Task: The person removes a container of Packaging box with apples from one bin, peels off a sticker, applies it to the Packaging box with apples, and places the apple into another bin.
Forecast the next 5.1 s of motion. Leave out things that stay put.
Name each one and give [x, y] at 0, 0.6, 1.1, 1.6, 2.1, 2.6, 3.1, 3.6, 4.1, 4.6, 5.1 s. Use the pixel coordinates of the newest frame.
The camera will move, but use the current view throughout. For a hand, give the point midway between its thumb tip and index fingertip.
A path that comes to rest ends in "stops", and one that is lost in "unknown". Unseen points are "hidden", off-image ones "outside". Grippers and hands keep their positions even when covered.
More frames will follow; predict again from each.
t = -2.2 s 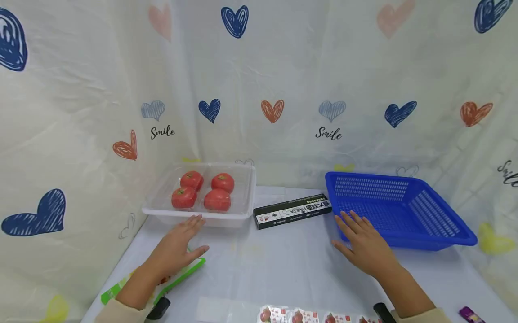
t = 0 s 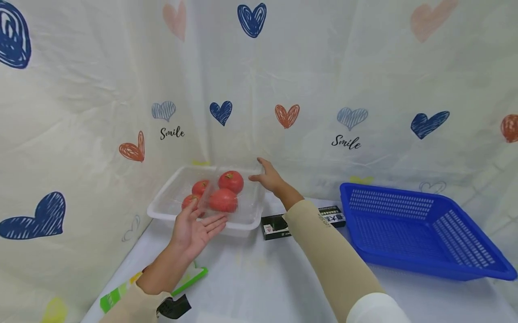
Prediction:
clear plastic box with two apples: [232, 192] [243, 200] [263, 207] [285, 215] [296, 226] [299, 239] [304, 252] [309, 265] [309, 273] stops
left hand: [206, 203] [216, 204] [230, 209] [245, 211] [261, 216] [263, 217] [271, 224] [276, 238] [276, 243] stops
right hand: [260, 168] [277, 169] [299, 175] [319, 193] [339, 210] [342, 235] [354, 259] [360, 276] [358, 285] [355, 283] [356, 287]

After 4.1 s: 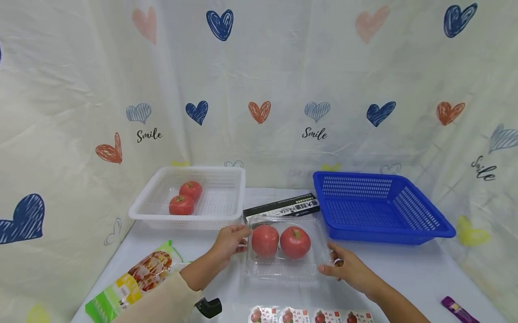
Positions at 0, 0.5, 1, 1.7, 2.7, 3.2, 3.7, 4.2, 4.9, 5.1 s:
strip of fruit stickers on backing paper: [280, 314] [280, 314] [280, 314] [280, 314] [282, 310] [283, 305] [283, 307] [286, 301] [274, 307] [274, 308]
fruit label sticker: [263, 315] [263, 315] [263, 315] [263, 315] [263, 315] [263, 315] [263, 315] [263, 315] [279, 297] [281, 299]
left hand: [257, 230] [257, 230] [255, 232] [253, 306] [261, 307] [268, 295] [268, 297] [278, 290] stops
right hand: [330, 257] [328, 256] [329, 260] [339, 309] [336, 310] [321, 305] [325, 293] [298, 299] [278, 308] [280, 309]

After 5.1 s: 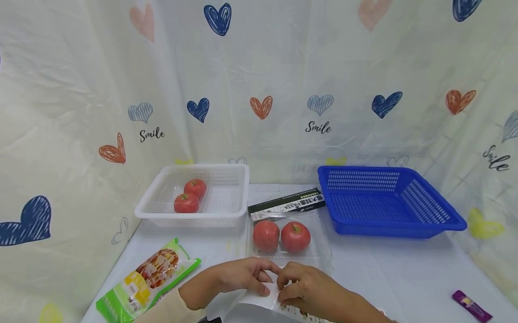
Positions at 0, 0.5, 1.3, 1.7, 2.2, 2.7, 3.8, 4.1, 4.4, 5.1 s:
strip of fruit stickers on backing paper: [279, 306] [280, 305] [286, 312] stops
fruit label sticker: [282, 300] [295, 309] [308, 313] [304, 302] [296, 279] [292, 253] [287, 236] stops
left hand: [283, 287] [271, 296] [262, 305] [258, 301] [257, 264] [258, 246] stops
right hand: [286, 306] [296, 308] [312, 305] [314, 291] [307, 267] [301, 239] [294, 228] [294, 230] stops

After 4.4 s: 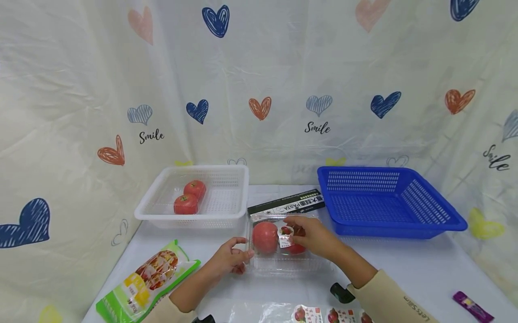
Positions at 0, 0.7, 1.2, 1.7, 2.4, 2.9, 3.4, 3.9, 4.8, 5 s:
fruit label sticker: [286, 236] [288, 236] [286, 234] [287, 236] [288, 238] [288, 239] [288, 240] [296, 244] stops
left hand: [258, 247] [257, 247] [258, 247] [258, 247] [258, 247] [258, 247] [258, 247] [254, 235] [257, 225] [256, 229]
right hand: [293, 232] [292, 234] [285, 235] [284, 229] [293, 227] [295, 235] [295, 238] [314, 244] [316, 284] [322, 284]

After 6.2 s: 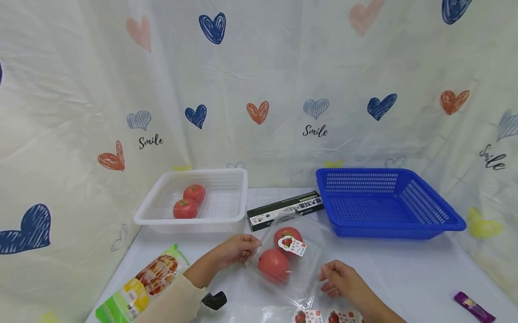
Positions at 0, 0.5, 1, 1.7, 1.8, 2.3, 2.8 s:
clear plastic box with two apples: [288, 259] [291, 260] [294, 261] [299, 253] [301, 252] [324, 231] [350, 211]
left hand: [268, 246] [269, 258] [271, 265] [273, 265] [274, 264] [281, 253] [309, 234]
right hand: [329, 272] [327, 265] [327, 261] [334, 251] [336, 248] [359, 229] [383, 207]

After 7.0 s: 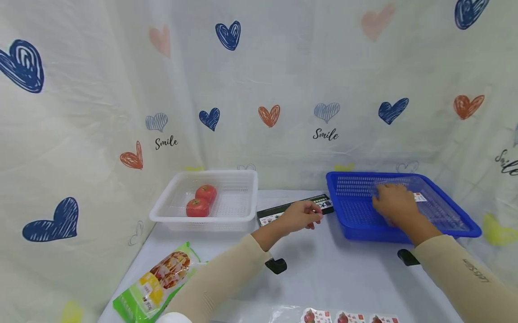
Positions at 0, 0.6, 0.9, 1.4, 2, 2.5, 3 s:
clear plastic box with two apples: [197, 200] [197, 200] [197, 200] [197, 200] [205, 199] [213, 198] [211, 196]
left hand: [328, 216] [265, 191] [226, 183] [197, 179] [202, 183] [209, 183] [205, 177]

